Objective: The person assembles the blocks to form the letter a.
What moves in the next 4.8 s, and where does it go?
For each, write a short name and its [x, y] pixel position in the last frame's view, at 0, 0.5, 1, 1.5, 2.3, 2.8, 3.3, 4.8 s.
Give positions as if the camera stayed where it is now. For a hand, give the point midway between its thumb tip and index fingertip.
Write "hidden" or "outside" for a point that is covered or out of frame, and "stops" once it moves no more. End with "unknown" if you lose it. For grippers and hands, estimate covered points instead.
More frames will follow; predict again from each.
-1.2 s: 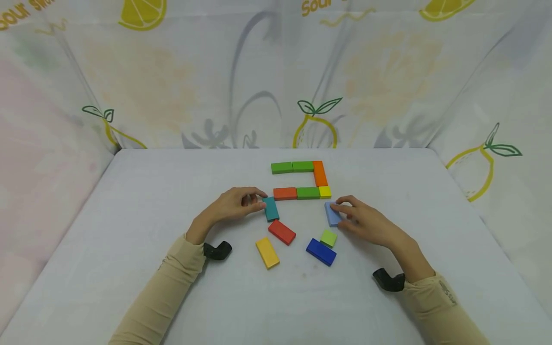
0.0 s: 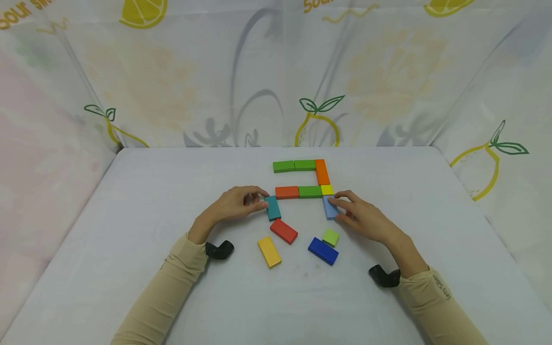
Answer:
dark blue rectangular block: [323, 251] [323, 251] [323, 251] [323, 251] [322, 252] [328, 252] [331, 252] [335, 248]
left hand: [262, 203] [262, 204] [259, 201] [258, 200] [265, 198] [277, 206] [276, 207] [273, 217]
right hand: [328, 211] [327, 211] [328, 210] [320, 227] [317, 253] [327, 255] [329, 255] [335, 252]

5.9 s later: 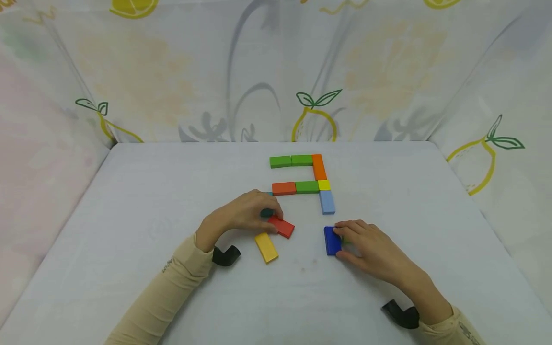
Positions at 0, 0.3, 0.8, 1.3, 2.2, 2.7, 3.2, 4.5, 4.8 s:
dark blue rectangular block: [333, 241] [330, 238] [326, 233] [327, 226] stops
yellow rectangular block: [267, 247] [267, 247] [267, 247] [267, 247] [268, 259] [306, 240] stops
left hand: [273, 229] [273, 228] [274, 228] [259, 248] [253, 255] [291, 239] [292, 239] [296, 240] [275, 209]
right hand: [331, 245] [330, 243] [329, 240] [328, 235] [328, 232] [326, 230] [328, 227] [343, 234] [348, 230]

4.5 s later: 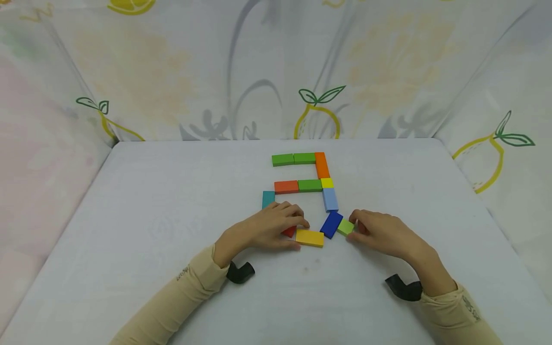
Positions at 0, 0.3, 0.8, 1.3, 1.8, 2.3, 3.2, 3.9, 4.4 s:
yellow rectangular block: [310, 239] [309, 238] [309, 238] [309, 238] [309, 240] [311, 251] [307, 251] [347, 258] [365, 237]
lime green square block: [346, 227] [345, 227] [345, 227] [345, 226] [342, 224] [326, 224] [307, 230] stops
left hand: [299, 239] [278, 208] [264, 197] [294, 235] [297, 244] [296, 243] [279, 228] [267, 217] [266, 218]
right hand: [347, 233] [351, 229] [352, 224] [343, 230] [339, 231] [323, 231] [302, 247] [341, 262] [359, 241]

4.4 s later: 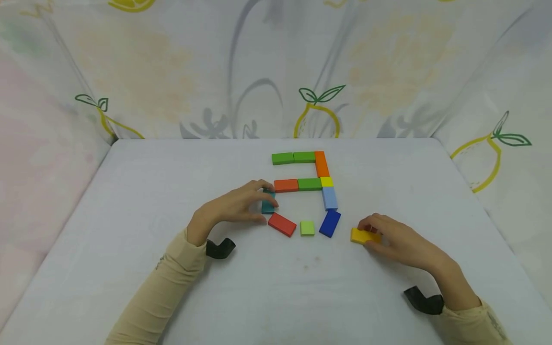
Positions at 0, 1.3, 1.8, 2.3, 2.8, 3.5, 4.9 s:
dark blue rectangular block: [329, 223] [329, 226] [330, 226] [330, 227] [341, 221] [319, 220] [280, 227]
lime green square block: [307, 228] [307, 228] [307, 228] [311, 229] [313, 229] [319, 232] hidden
red rectangular block: [282, 224] [287, 225] [289, 226] [292, 226] [294, 227] [299, 228] [306, 228]
left hand: [266, 217] [274, 226] [276, 227] [278, 227] [280, 228] [297, 222] [267, 223]
right hand: [358, 240] [325, 231] [325, 230] [326, 230] [334, 224] [312, 223] [307, 230]

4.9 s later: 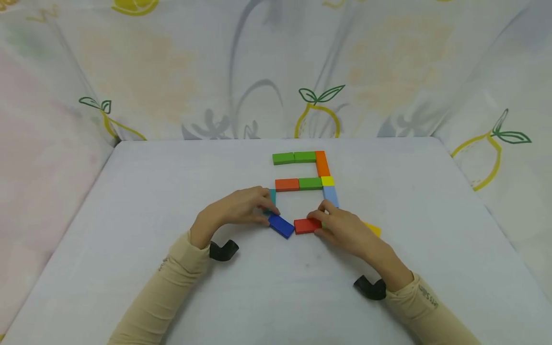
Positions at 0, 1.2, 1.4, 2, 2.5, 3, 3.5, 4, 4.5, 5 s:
dark blue rectangular block: [281, 226] [282, 225] [283, 225] [281, 223] [278, 224] [272, 218] stops
yellow rectangular block: [373, 230] hidden hidden hidden hidden hidden [361, 225] [348, 215] [345, 215] [354, 227]
left hand: [268, 222] [279, 226] [277, 229] [274, 224] [277, 227] [316, 238] [321, 227] stops
right hand: [308, 229] [315, 227] [331, 229] [333, 233] [329, 229] [344, 224] [358, 230] [343, 219] [341, 218] [351, 232]

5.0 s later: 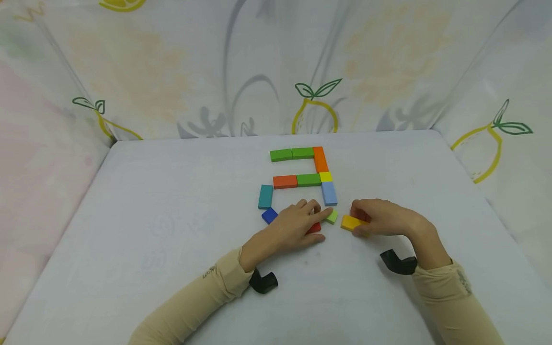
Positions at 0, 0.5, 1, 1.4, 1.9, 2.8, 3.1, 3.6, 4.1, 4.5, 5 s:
dark blue rectangular block: [269, 216] hidden hidden hidden hidden [281, 224] [287, 225] stops
yellow rectangular block: [353, 223] [351, 226] [347, 219] [347, 214] [346, 214] [349, 216] [349, 216] [349, 216] [349, 215] [348, 215] [343, 218]
left hand: [324, 225] [306, 230] [310, 229] [310, 228] [305, 222] [278, 227] [284, 228] [265, 196] [263, 202] [267, 203] [284, 225]
right hand: [350, 228] [344, 228] [340, 222] [339, 218] [339, 215] [384, 213] [385, 214] [384, 213] [352, 219] [349, 218] [325, 217]

